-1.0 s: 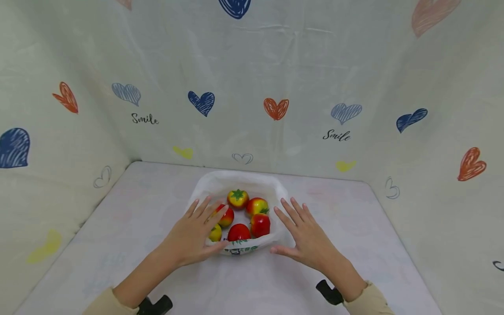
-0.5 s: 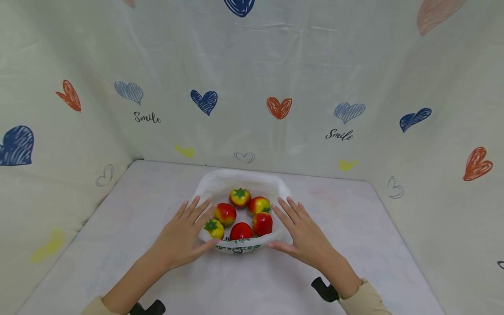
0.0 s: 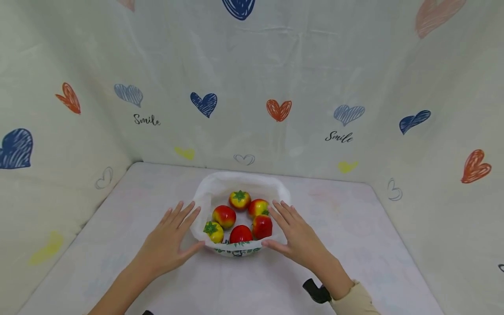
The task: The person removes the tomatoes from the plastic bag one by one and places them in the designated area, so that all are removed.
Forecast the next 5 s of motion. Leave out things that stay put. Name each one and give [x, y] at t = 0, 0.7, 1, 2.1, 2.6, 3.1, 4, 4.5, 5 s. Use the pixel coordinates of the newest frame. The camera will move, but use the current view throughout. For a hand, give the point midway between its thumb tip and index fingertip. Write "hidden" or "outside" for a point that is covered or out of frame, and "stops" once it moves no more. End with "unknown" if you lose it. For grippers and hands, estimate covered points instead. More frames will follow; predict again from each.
red tomato: [241, 234] [241, 234] [241, 234] [241, 234] [237, 235] [238, 237] [236, 225] [238, 220] [250, 218]
left hand: [198, 229] [180, 245] [179, 254] [194, 236] [187, 221] [189, 225] stops
right hand: [264, 228] [250, 224] [245, 225] [230, 233] [229, 241] [231, 244] [227, 229] [230, 222] [242, 220]

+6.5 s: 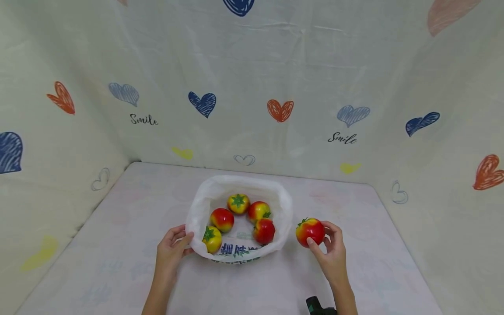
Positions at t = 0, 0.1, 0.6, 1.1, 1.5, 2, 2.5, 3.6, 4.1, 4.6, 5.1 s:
red tomato: [310, 233] [313, 233] [314, 234] [312, 231] [313, 231] [317, 235] [304, 220] stops
right hand: [314, 232] [317, 233] [317, 232] [316, 229] [316, 228] [323, 236] [331, 238] [306, 230] [286, 233] [268, 236] [242, 237]

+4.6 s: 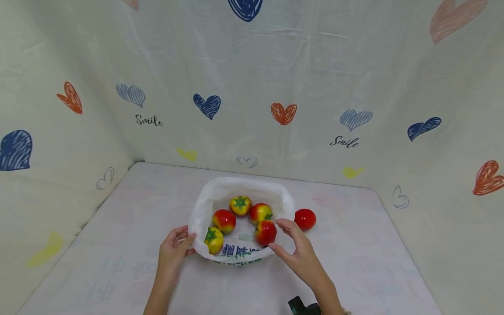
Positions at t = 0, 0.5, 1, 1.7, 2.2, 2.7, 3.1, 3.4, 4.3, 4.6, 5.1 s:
right hand: [270, 236] [245, 237] [219, 241] [212, 240] [208, 243] [205, 247] stops

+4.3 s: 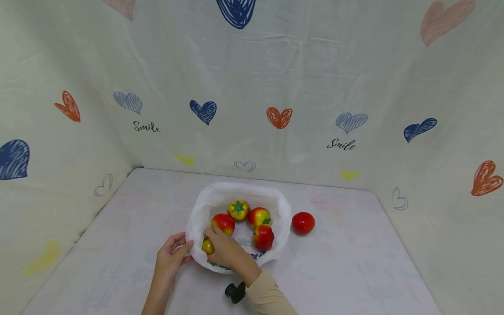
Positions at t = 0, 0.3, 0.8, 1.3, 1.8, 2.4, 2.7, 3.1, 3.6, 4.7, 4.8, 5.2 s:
yellow-red tomato: [209, 246] [211, 246] [212, 245] [215, 243] [224, 239] [241, 236] [255, 235] [269, 236] [284, 235] [311, 237] [314, 237] [319, 239]
right hand: [199, 253] [201, 253] [202, 251] [206, 247] [216, 242] [236, 242] [250, 240] [266, 240] [282, 237] [311, 238] [313, 239] [319, 241]

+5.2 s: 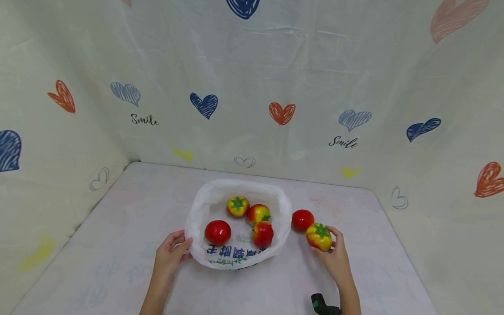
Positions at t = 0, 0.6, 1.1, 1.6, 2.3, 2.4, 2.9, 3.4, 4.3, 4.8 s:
yellow-red tomato: [319, 237] [319, 234] [318, 222] [317, 224] [316, 228] stops
right hand: [319, 239] [320, 235] [319, 224] [317, 224] [315, 226] [316, 227] [318, 227] [313, 229] [283, 235] [264, 234]

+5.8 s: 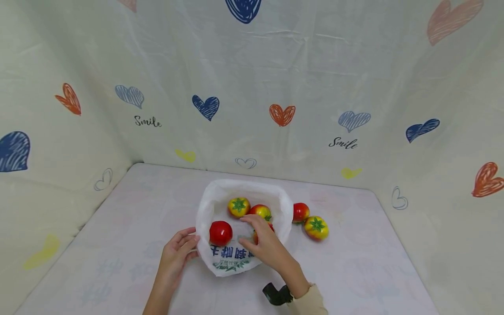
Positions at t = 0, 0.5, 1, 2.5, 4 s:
red tomato: [220, 233] [220, 233] [218, 233] [220, 234] [283, 228]
right hand: [237, 233] [221, 236] [212, 237] [214, 238] [281, 229]

